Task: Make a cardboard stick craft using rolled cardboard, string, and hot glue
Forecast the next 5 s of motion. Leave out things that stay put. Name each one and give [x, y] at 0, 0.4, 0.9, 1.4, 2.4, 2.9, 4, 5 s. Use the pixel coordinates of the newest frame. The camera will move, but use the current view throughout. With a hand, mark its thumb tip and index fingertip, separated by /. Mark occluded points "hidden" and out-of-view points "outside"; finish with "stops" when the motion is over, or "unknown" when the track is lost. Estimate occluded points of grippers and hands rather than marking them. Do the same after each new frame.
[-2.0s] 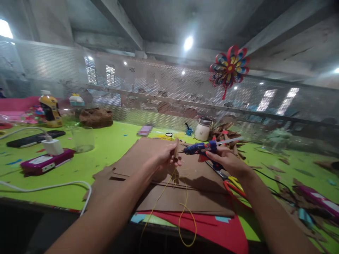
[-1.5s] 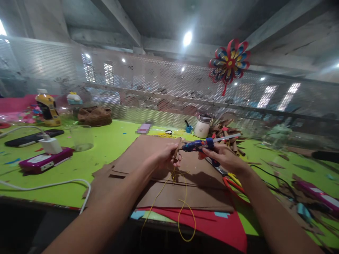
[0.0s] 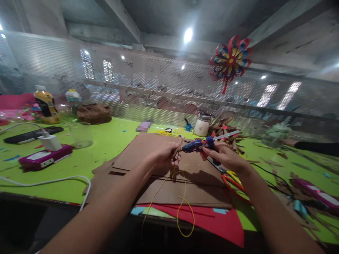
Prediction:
blue hot glue gun: [201, 145] [200, 144] [199, 146] [200, 145] [199, 146] [200, 145] [198, 145] [214, 136]
right hand: [204, 150]/[205, 159] [204, 149]/[206, 158] [203, 152]/[206, 161] [203, 151]/[206, 160] [202, 152]/[206, 161] [203, 150]/[205, 160] [201, 151]/[203, 162] [210, 139]/[210, 144]

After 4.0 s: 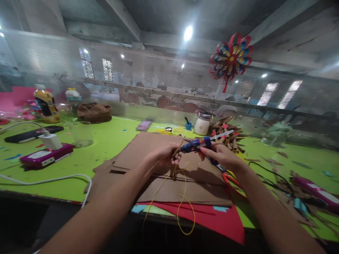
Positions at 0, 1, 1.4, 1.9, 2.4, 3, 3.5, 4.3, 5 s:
blue hot glue gun: [199, 144] [214, 134] [200, 141] [195, 149] [196, 149] [197, 148] stops
rolled cardboard stick: [177, 150] [178, 150] [178, 143] [177, 141] [176, 142] [174, 141] [175, 140] [177, 140] [176, 142]
left hand: [182, 147]/[183, 154] [181, 143]/[180, 153] [179, 139]/[180, 144] [178, 138]/[180, 142] [177, 138]/[178, 141] [176, 138]/[176, 140] [177, 137]/[178, 139] [184, 143]/[180, 143] [180, 140]/[177, 143]
right hand: [201, 150]/[204, 160] [210, 137]/[210, 143] [198, 145]/[199, 142] [193, 143]/[190, 143] [195, 140]/[194, 143] [185, 145]/[185, 149] [178, 149]/[175, 152] [179, 152]/[177, 152] [178, 152]/[177, 154]

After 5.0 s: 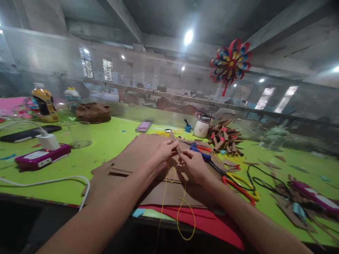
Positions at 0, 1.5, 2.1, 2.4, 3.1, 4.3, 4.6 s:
rolled cardboard stick: [176, 145] [179, 142] [177, 142] [178, 142] [183, 146] [166, 133] [171, 135]
yellow string: [184, 198] [184, 198] [184, 197] [185, 199] [185, 198] [177, 179] [177, 179]
left hand: [180, 143]/[177, 145] [184, 141]/[187, 146] [177, 139]/[185, 143] [181, 139]/[187, 142] [187, 143]/[192, 151] [171, 134]/[171, 137] [174, 134]/[176, 136]
right hand: [178, 155]/[177, 156] [181, 149]/[179, 158] [179, 153]/[181, 163] [197, 140]/[195, 145] [194, 145]/[188, 141] [234, 128]/[228, 126] [242, 125]/[238, 126]

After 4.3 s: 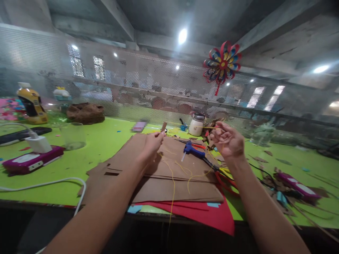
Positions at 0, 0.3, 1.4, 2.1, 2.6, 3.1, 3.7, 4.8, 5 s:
rolled cardboard stick: [162, 133] [166, 134] [181, 145] [179, 151] [180, 138] [176, 139] [178, 143] [176, 142] [174, 140]
left hand: [166, 134]/[166, 136] [169, 133]/[171, 135] [180, 144]/[184, 151] [180, 154]/[185, 154] [187, 144]/[186, 143] [176, 150]/[182, 144] [175, 153]/[186, 147] [180, 148]/[183, 148] [177, 145]/[181, 143]
right hand: [224, 126]/[219, 124] [232, 124]/[227, 124] [199, 139]/[200, 142] [191, 131]/[194, 136] [190, 124]/[194, 130] [196, 138]/[199, 144] [214, 126]/[211, 130] [218, 125]/[221, 128] [218, 127]/[220, 129]

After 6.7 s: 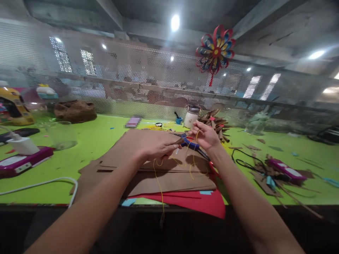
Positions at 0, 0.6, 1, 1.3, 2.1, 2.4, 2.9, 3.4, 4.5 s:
rolled cardboard stick: [177, 143] [179, 148] [170, 140] [151, 130] [139, 129] [142, 128] [142, 116] hidden [145, 118]
yellow string: [158, 178] [157, 180] [156, 178] [157, 171] [153, 169] [153, 171] [152, 162] [154, 167] [157, 167]
left hand: [179, 147]/[184, 148] [182, 151]/[184, 154] [173, 142]/[177, 146] [158, 126]/[159, 126] [143, 127]/[141, 125] [145, 124]/[144, 125] [147, 112]/[143, 112] unknown
right hand: [196, 122]/[196, 124] [205, 121]/[208, 124] [213, 120]/[212, 123] [208, 124]/[207, 126] [166, 163]/[167, 168] [170, 175]/[172, 182] [156, 186]/[157, 195] [165, 197]/[165, 209] [174, 162]/[177, 169]

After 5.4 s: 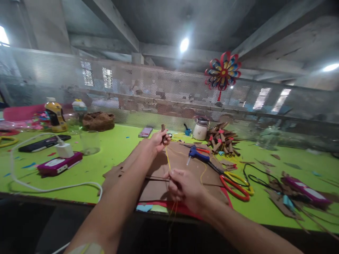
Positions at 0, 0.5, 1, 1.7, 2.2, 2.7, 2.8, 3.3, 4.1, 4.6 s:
rolled cardboard stick: [164, 134] [174, 139] [181, 150] [182, 152] [182, 155] [184, 155] [183, 155] [183, 154] [163, 142] [157, 144]
yellow string: [169, 167] [165, 182] [167, 193] [165, 192] [165, 195] [164, 192] [164, 192] [162, 193] [155, 189] [157, 188]
left hand: [168, 132]/[168, 130] [179, 141]/[182, 140] [184, 155]/[187, 156] [181, 153]/[181, 157] [178, 157]/[178, 159] [181, 159]/[181, 161] unknown
right hand: [169, 170]/[167, 179] outside [187, 150]/[184, 149] [190, 154]/[189, 155] [190, 155]/[188, 156] [191, 155]/[190, 157] [191, 154]/[189, 156] [189, 155]/[190, 159] [207, 147]/[203, 148] [156, 162]/[156, 163]

